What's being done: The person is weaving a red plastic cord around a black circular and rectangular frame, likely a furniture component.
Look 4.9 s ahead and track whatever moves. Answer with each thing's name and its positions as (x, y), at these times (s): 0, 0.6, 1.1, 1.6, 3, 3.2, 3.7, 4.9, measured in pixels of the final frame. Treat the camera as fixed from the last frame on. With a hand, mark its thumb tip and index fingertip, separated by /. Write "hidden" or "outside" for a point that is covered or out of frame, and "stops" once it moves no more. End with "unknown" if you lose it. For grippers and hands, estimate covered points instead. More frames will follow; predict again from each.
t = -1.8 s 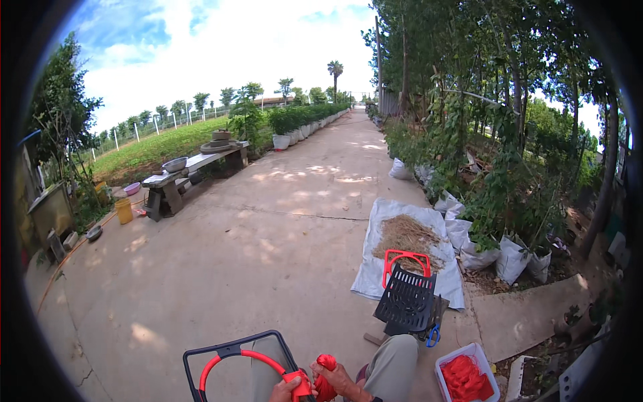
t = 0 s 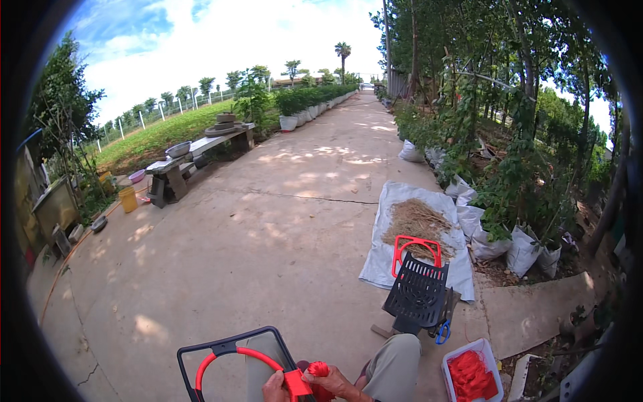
black rectangular frame with red-wrapped ring: (242, 386) (243, 386) (247, 387) (250, 389) (247, 390) (250, 389) (253, 388) (257, 383)
left hand: (279, 372)/(291, 372) (281, 374)/(290, 373) (288, 378)/(297, 377) (281, 374)/(293, 372) (300, 384)/(310, 377) (302, 381)/(311, 378) (302, 375)/(307, 374) (301, 375)/(308, 376)
right hand: (305, 377)/(304, 375) (308, 372)/(307, 373) (309, 369)/(308, 371) (317, 365)/(317, 367) (309, 376)/(306, 372) (307, 372)/(309, 372) stops

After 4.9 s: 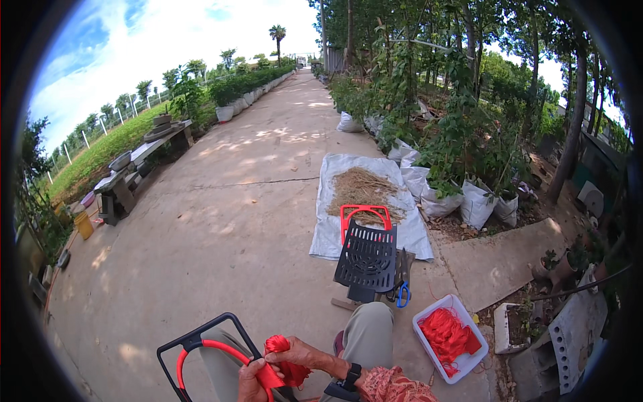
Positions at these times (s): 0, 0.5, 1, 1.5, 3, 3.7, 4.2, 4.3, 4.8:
right hand: (268, 357)/(271, 360) (268, 358)/(273, 361) (269, 359)/(272, 362) (269, 358)/(275, 362) (271, 353)/(277, 356) (274, 355)/(275, 357) (278, 349)/(283, 352) stops

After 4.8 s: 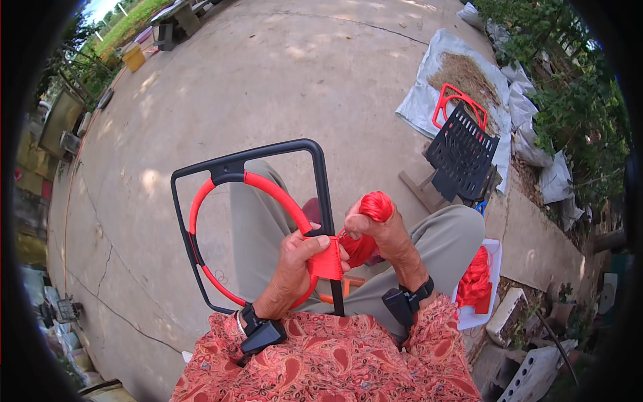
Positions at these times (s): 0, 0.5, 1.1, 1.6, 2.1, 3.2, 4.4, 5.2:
black rectangular frame with red-wrapped ring: (252, 238) (248, 239) (248, 240) (251, 239) (251, 240) (248, 239) (239, 242) (241, 240)
bundle of red plastic cord: (368, 225) (369, 244) (362, 242) (367, 239) (369, 234) (365, 238) (345, 234) (342, 232)
left hand: (324, 241)/(322, 226) (321, 244)/(322, 230) (319, 249)/(315, 230) (324, 255)/(320, 229) (324, 252)/(323, 233) (324, 249)/(320, 232) (296, 234)/(296, 230) (301, 230)/(297, 229)
right hand: (349, 220)/(352, 223) (348, 254)/(350, 249) (339, 249)/(339, 245) (342, 245)/(345, 244) (346, 243)/(346, 241) (342, 244)/(343, 241) (321, 239)/(328, 233) (317, 235)/(329, 234)

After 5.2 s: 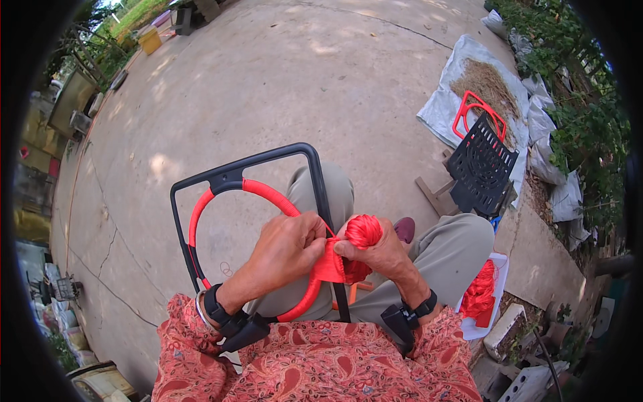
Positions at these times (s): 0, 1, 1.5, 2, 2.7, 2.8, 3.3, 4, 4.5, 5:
bundle of red plastic cord: (361, 244) (362, 241) (358, 233) (356, 245) (363, 244) (363, 244) (363, 242) (367, 233) (365, 231) (368, 235)
left hand: (319, 240)/(314, 238) (315, 236)/(311, 237) (297, 235)/(297, 234) (319, 250)/(322, 244) (338, 241)/(343, 236) (338, 240)/(343, 236) (337, 235)/(341, 232) (340, 236)/(345, 234) (341, 236)/(346, 236) (340, 243)/(344, 241)
right hand: (335, 246)/(347, 245) (338, 237)/(340, 238) (338, 230)/(342, 235) (333, 233)/(336, 240) (345, 229)/(345, 234) (345, 229)/(344, 234) (345, 228)/(343, 231) (348, 223)/(347, 226) stops

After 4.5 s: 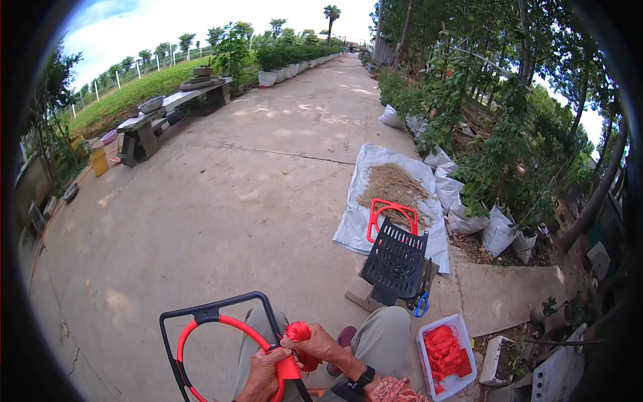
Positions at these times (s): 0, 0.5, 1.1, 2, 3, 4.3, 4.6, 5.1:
bundle of red plastic cord: (301, 343) (306, 345) (306, 340) (308, 338) (311, 363) (304, 373) (314, 352) (314, 350)
left hand: (286, 350)/(290, 350) (286, 355)/(289, 353) (281, 351)/(288, 350) (276, 349)/(288, 352) (276, 359)/(268, 348) (272, 359)/(279, 357) stops
right hand: (285, 340)/(290, 345) (289, 342)/(290, 345) (292, 336)/(295, 339) (294, 337)/(295, 339) (295, 376)/(293, 360) (292, 380)/(290, 370) (296, 362)/(293, 349) (298, 354)/(303, 354)

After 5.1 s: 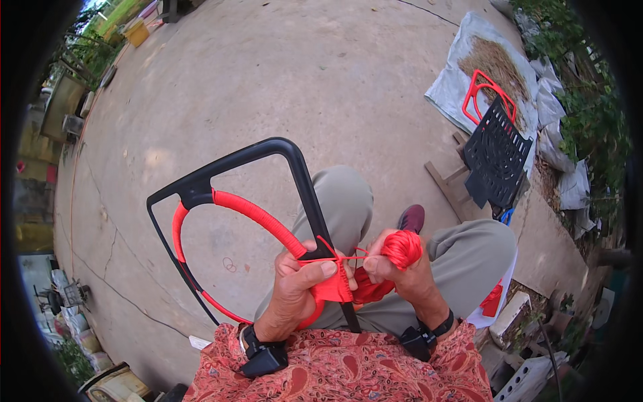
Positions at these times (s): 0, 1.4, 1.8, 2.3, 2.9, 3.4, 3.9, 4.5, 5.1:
black rectangular frame with red-wrapped ring: (246, 257) (247, 253) (245, 256) (244, 260) (243, 265) (242, 270) (247, 273) (238, 290) (240, 291)
bundle of red plastic cord: (392, 260) (396, 248) (392, 247) (393, 248) (393, 250) (387, 270) (393, 311) (394, 284) (370, 317)
left hand: (329, 266)/(335, 257) (332, 256)/(334, 245) (332, 264)/(334, 244) (333, 258)/(338, 249) (335, 262)/(342, 256) (346, 289)/(358, 280) (359, 315)/(371, 302) (287, 286)/(322, 298) (285, 293)/(322, 304)
right hand: (368, 261)/(373, 260) (375, 242)/(378, 244) (374, 239)/(375, 239) (374, 238)/(374, 238) (370, 241)/(370, 236) (355, 269)/(362, 269) (373, 296)/(379, 296) (353, 286)/(352, 272) (323, 311)/(328, 304)

